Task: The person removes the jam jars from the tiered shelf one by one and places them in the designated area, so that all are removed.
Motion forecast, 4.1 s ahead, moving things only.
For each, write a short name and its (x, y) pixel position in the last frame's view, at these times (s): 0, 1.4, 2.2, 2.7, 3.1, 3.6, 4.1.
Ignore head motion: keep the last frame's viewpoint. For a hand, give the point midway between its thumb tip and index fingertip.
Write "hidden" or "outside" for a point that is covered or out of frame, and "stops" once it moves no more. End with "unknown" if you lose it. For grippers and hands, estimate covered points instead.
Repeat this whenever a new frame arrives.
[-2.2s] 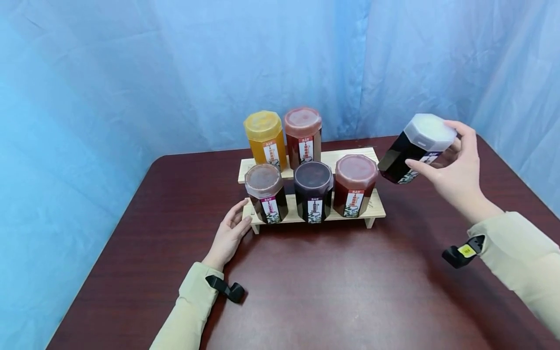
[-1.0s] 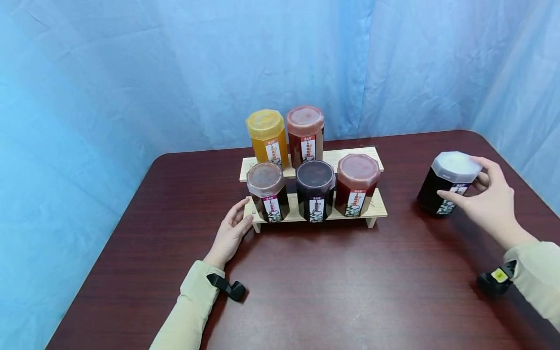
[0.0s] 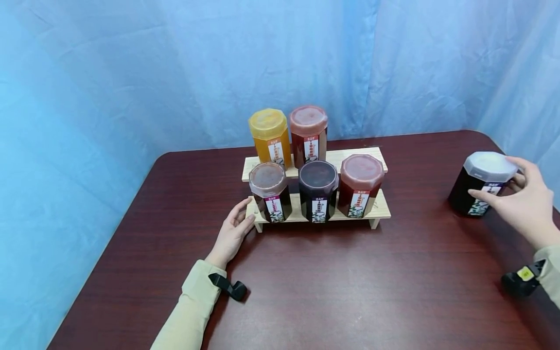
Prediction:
dark jam jar with white lid: (481, 184) (481, 178) (480, 171) stops

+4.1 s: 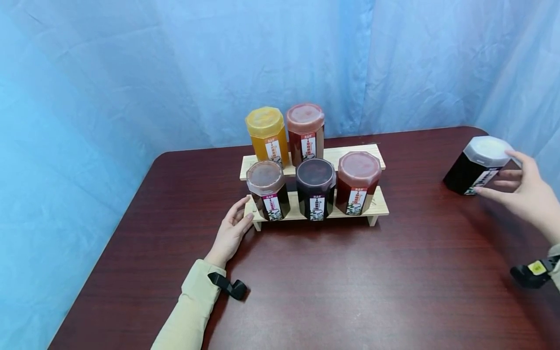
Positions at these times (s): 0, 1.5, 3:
right hand: (491, 168) (453, 145) (337, 116)

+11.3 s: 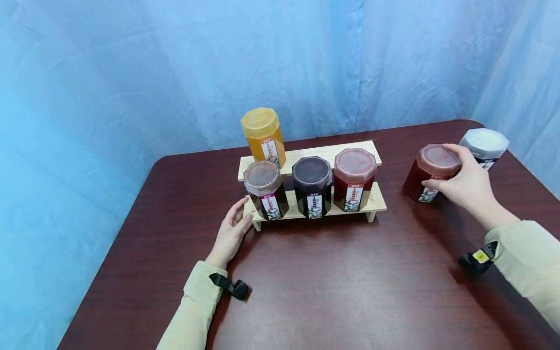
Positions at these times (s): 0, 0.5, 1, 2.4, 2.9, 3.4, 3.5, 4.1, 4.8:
red jam jar: (431, 173) (431, 173) (430, 171) (432, 163) stops
right hand: (436, 161) (435, 162) (437, 161) (439, 152) (440, 150) (443, 154) (444, 158) (432, 168) (395, 150)

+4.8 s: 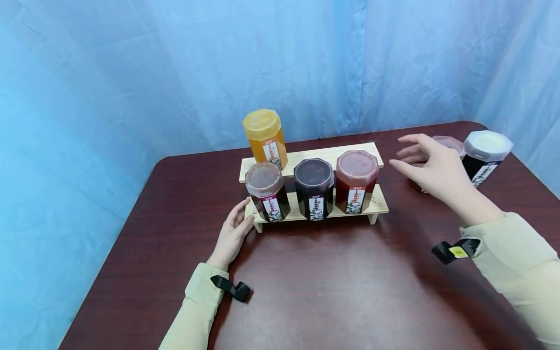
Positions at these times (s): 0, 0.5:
right hand: (397, 152) (343, 133)

